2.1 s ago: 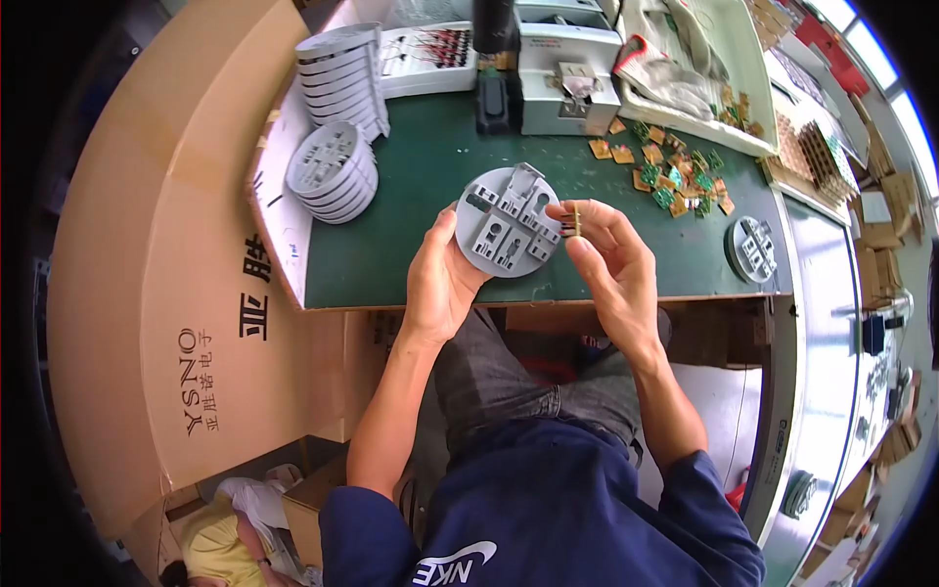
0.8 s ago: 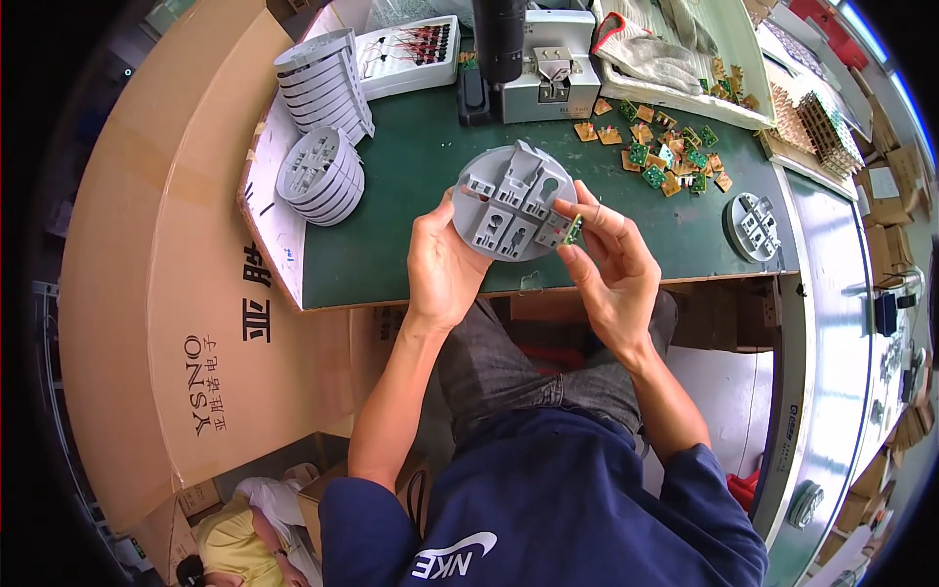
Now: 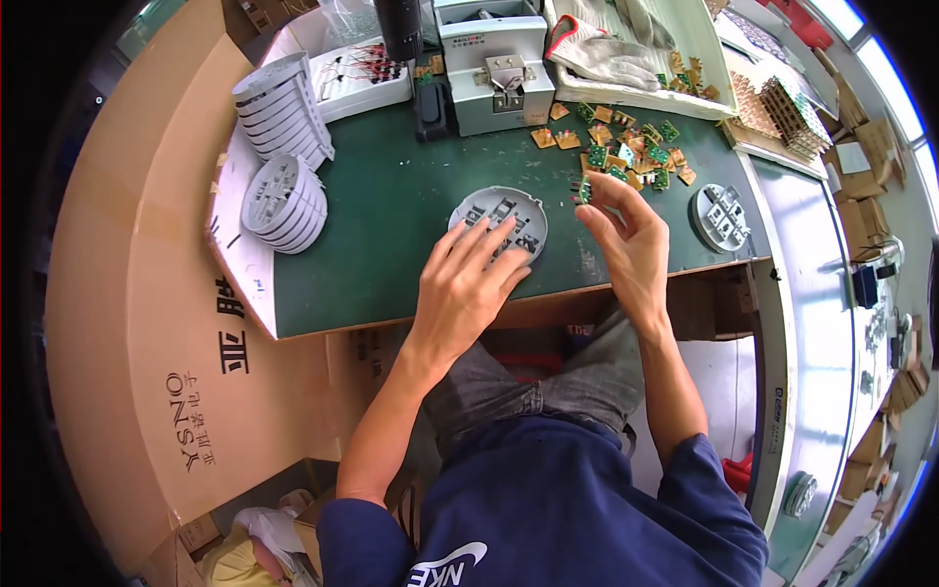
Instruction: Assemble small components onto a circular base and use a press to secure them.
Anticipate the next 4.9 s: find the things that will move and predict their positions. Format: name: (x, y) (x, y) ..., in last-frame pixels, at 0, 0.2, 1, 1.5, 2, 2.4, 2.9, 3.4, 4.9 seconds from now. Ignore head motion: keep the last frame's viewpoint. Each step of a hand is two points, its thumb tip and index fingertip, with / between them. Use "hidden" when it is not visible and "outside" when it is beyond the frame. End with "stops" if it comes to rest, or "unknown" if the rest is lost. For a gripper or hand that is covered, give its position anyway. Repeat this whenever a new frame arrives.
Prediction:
small green circuit board: (584, 191) (554, 195) (532, 197) (525, 198) (503, 199) (489, 209) stops
black electric screwdriver: (399, 26) (399, 26) (399, 26) (399, 26) (399, 26) (399, 26) (399, 26) (399, 26) (531, 7)
left hand: (519, 274)/(517, 249) (530, 282)/(507, 229) (535, 284)/(461, 199) (525, 276)/(447, 187) (527, 293)/(451, 178) (525, 286)/(460, 195) (534, 283)/(476, 208) (528, 277)/(475, 209) (527, 278)/(474, 210)
right hand: (580, 210)/(585, 179) (563, 211)/(564, 177) (536, 216)/(535, 189) (532, 210)/(530, 179) (512, 214)/(503, 185) (503, 216)/(489, 193) (519, 221)/(501, 206) (536, 233)/(504, 208) outside

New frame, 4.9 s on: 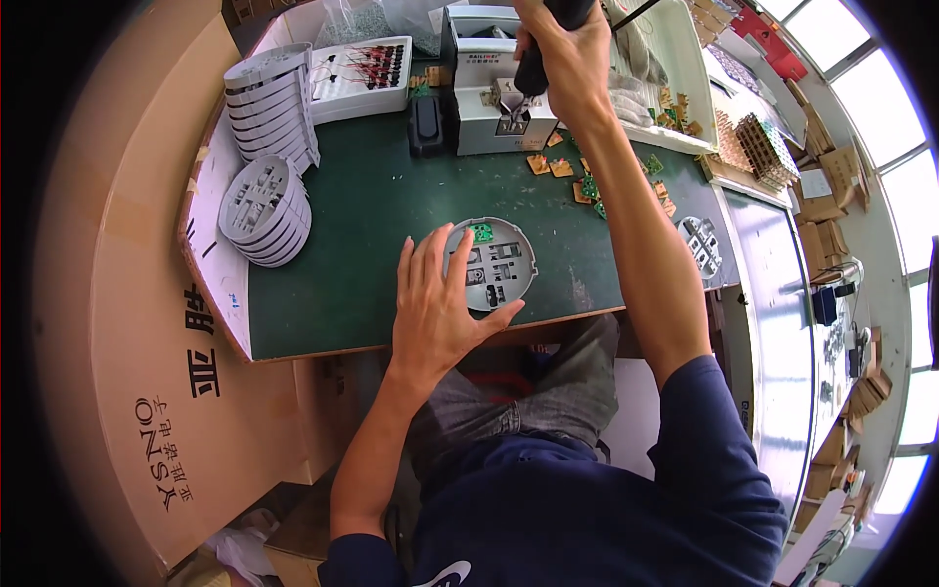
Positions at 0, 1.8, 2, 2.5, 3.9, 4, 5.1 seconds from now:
round gray plastic base: (489, 264) (411, 249) (417, 253) (463, 274) (446, 273) stops
small green circuit board: (481, 233) hidden hidden (462, 240) (496, 267) (509, 265) (507, 276)
black electric screwdriver: (550, 32) (522, 73) (477, 51) (530, 45) stops
left hand: (514, 303)/(466, 232) (340, 247)/(448, 234) (361, 268)/(424, 235) (488, 316)/(429, 213) (501, 290)/(487, 252) (487, 295)/(477, 261) (495, 297)/(483, 283)
right hand: outside/(533, 19) (501, 15)/(509, 26) outside (488, 238)/(456, 225) (507, 288)/(495, 239) (508, 282)/(496, 234) (506, 291)/(490, 255)

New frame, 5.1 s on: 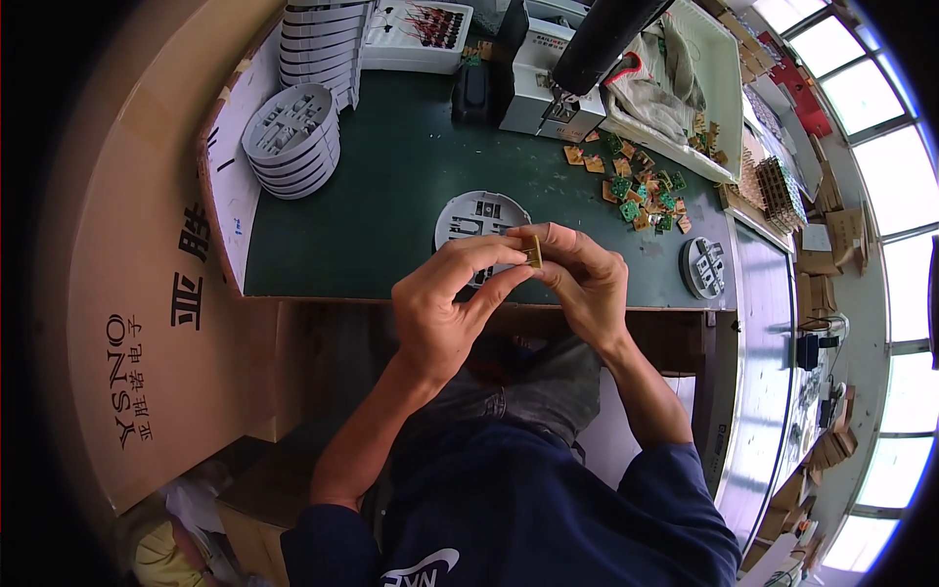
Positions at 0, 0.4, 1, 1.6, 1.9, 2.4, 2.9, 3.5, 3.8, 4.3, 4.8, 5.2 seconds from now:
round gray plastic base: (481, 232) (481, 232) (481, 232) (487, 237) (485, 238) (485, 239) (489, 236) (488, 238) (487, 239) (486, 237) (501, 253) (688, 241)
small green circuit board: (536, 251) (539, 250) (538, 231) (495, 202) (489, 206) (484, 208) (488, 206) (487, 207) (487, 207) (485, 205) (504, 212) hidden
black electric screwdriver: (606, 40) (606, 40) (606, 40) (606, 40) (606, 40) (606, 40) (630, 57) (589, 71) (560, 75) (557, 47) outside outside
left hand: (520, 270)/(515, 251) (512, 264)/(510, 244) (498, 261)/(485, 216) (519, 276)/(465, 192) (518, 276)/(465, 197) (511, 276)/(468, 206) (518, 273)/(470, 206) unknown
right hand: (528, 267)/(521, 228) (526, 267)/(519, 227) (525, 258)/(520, 215) (502, 218)/(494, 188) (508, 225)/(499, 196) outside (564, 58)/(566, 23) (510, 87)/(526, 57) (477, 101)/(500, 67) (466, 99)/(490, 71) (587, 180)/(522, 176) (649, 272)/(695, 198)

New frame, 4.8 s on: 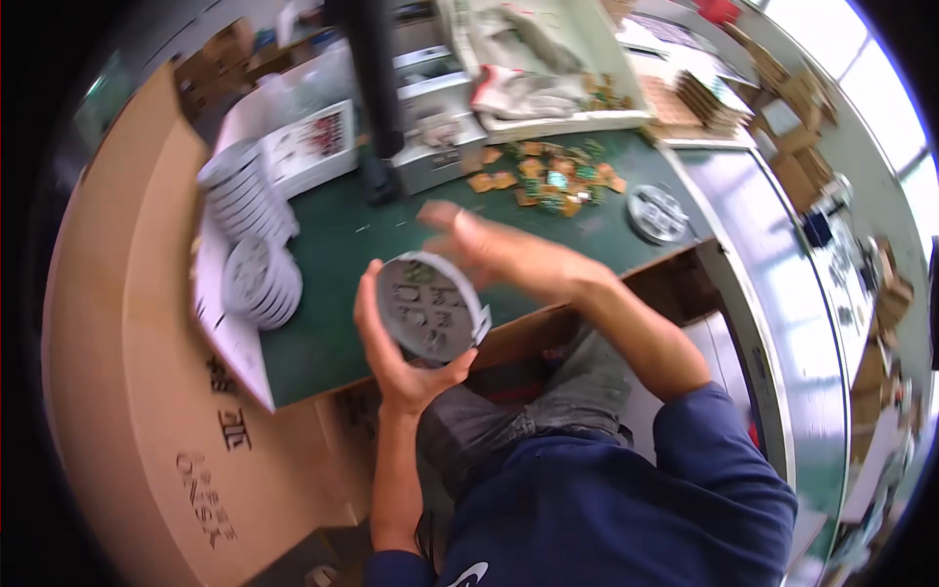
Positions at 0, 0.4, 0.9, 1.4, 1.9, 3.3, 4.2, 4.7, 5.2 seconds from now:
round gray plastic base: (428, 307) (601, 204) (651, 209) (699, 182) (715, 211) (653, 188) stops
round gray plastic base: (246, 274) (246, 274) (246, 274) (246, 274) (246, 274) (246, 274) (250, 278) (249, 277) (409, 273)
left hand: (476, 354)/(364, 274) (427, 306)/(355, 245) (261, 300)/(238, 277) (527, 274)/(522, 238) (664, 247)/(640, 181) (518, 402)/(521, 385) (266, 305)/(255, 304) (229, 322)/(233, 281) (368, 296)/(396, 266)
right hand: (450, 220)/(425, 235) (582, 251)/(592, 160) (651, 243)/(629, 177) (685, 207)/(695, 146) (709, 220)/(712, 176) (666, 255)/(655, 237) (541, 231)/(530, 227) (530, 215)/(518, 202) (538, 182)/(539, 165)

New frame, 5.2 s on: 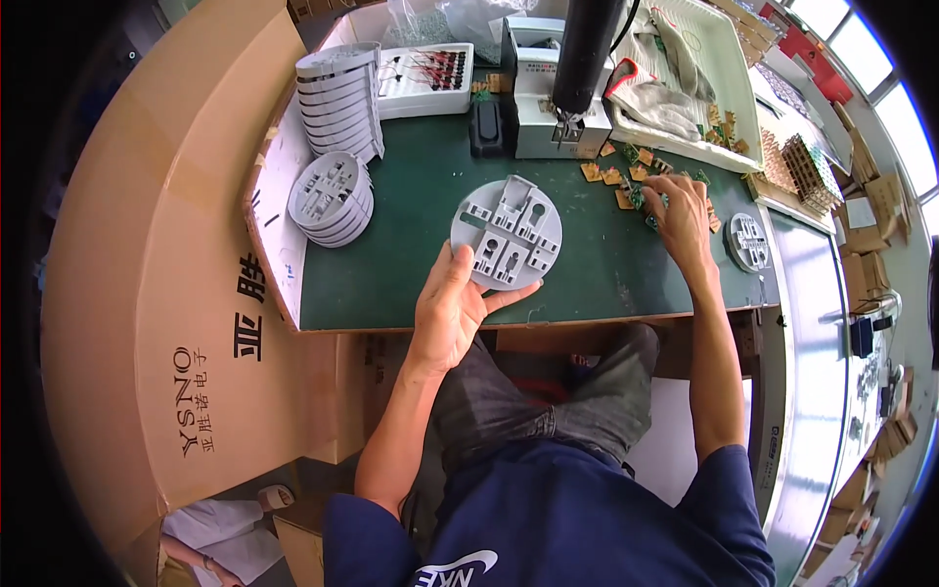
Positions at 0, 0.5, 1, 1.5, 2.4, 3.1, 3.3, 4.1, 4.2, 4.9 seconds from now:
round gray plastic base: (506, 235) (525, 242) (517, 241) (509, 228) hidden hidden hidden hidden hidden hidden
round gray plastic base: (324, 189) (324, 189) (324, 189) (324, 189) (324, 189) (324, 189) (324, 189) (348, 179) (338, 182) (463, 223)
small green circuit board: hidden (639, 199) (640, 198) (624, 215) (618, 215) (612, 226) (619, 226) (611, 227) (607, 227) (615, 225)
left hand: (459, 243)/(493, 223) (476, 254)/(502, 219) (471, 245)/(504, 226) (467, 226)/(504, 218) (543, 305)/(554, 311) (600, 353)/(603, 349) (563, 416)/(567, 411) (380, 180)/(307, 168) (372, 181)/(298, 166) (388, 208)/(466, 181)
right hand: (647, 192)/(652, 176) (641, 213)/(647, 190) (642, 213)/(650, 186) (624, 229)/(632, 196) (617, 229)/(619, 201) (614, 242)/(615, 212) stops

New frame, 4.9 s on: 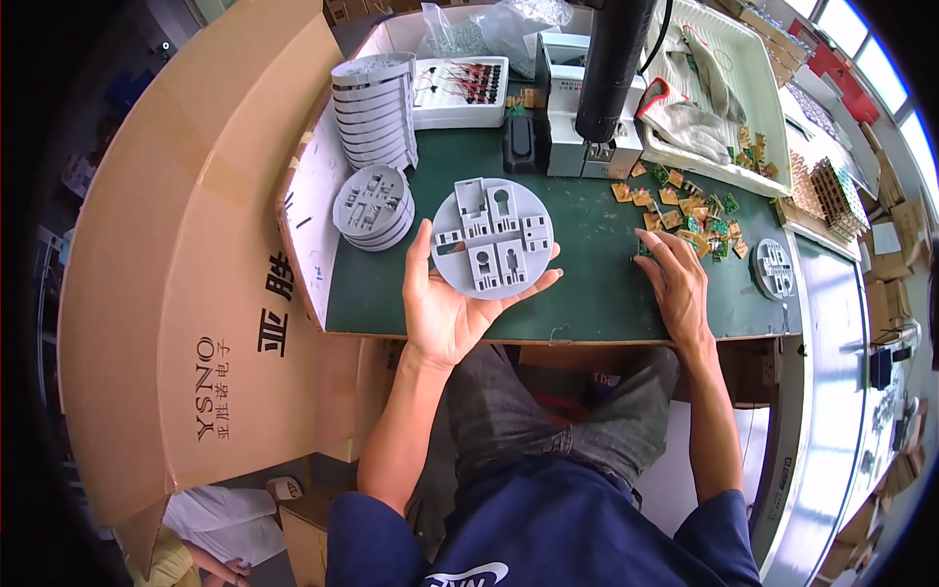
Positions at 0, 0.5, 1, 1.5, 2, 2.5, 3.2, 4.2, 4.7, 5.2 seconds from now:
round gray plastic base: (491, 238) (507, 244) (507, 244) (513, 249) (522, 257) (565, 269) stops
small green circuit board: (643, 247) (643, 252) (650, 248) (650, 253) (648, 249) (659, 253) (614, 286) (609, 305) (611, 307) (561, 233)
left hand: (418, 218)/(497, 195) (437, 221)/(520, 206) (439, 220)/(521, 206) (436, 224)/(520, 207) (441, 240)/(528, 212) (581, 306)/(572, 228) (606, 293)/(611, 273) (590, 312)/(591, 296) (582, 311)/(586, 292) (589, 306)/(525, 219)
right hand: (640, 261)/(643, 230) (644, 263)/(643, 234) (649, 261)/(650, 231) (649, 263)/(650, 234) (649, 259)/(650, 231) (652, 270)/(660, 230) (610, 304)/(617, 263) (605, 321)/(600, 284) (605, 322)/(600, 287) (570, 244)/(560, 219)

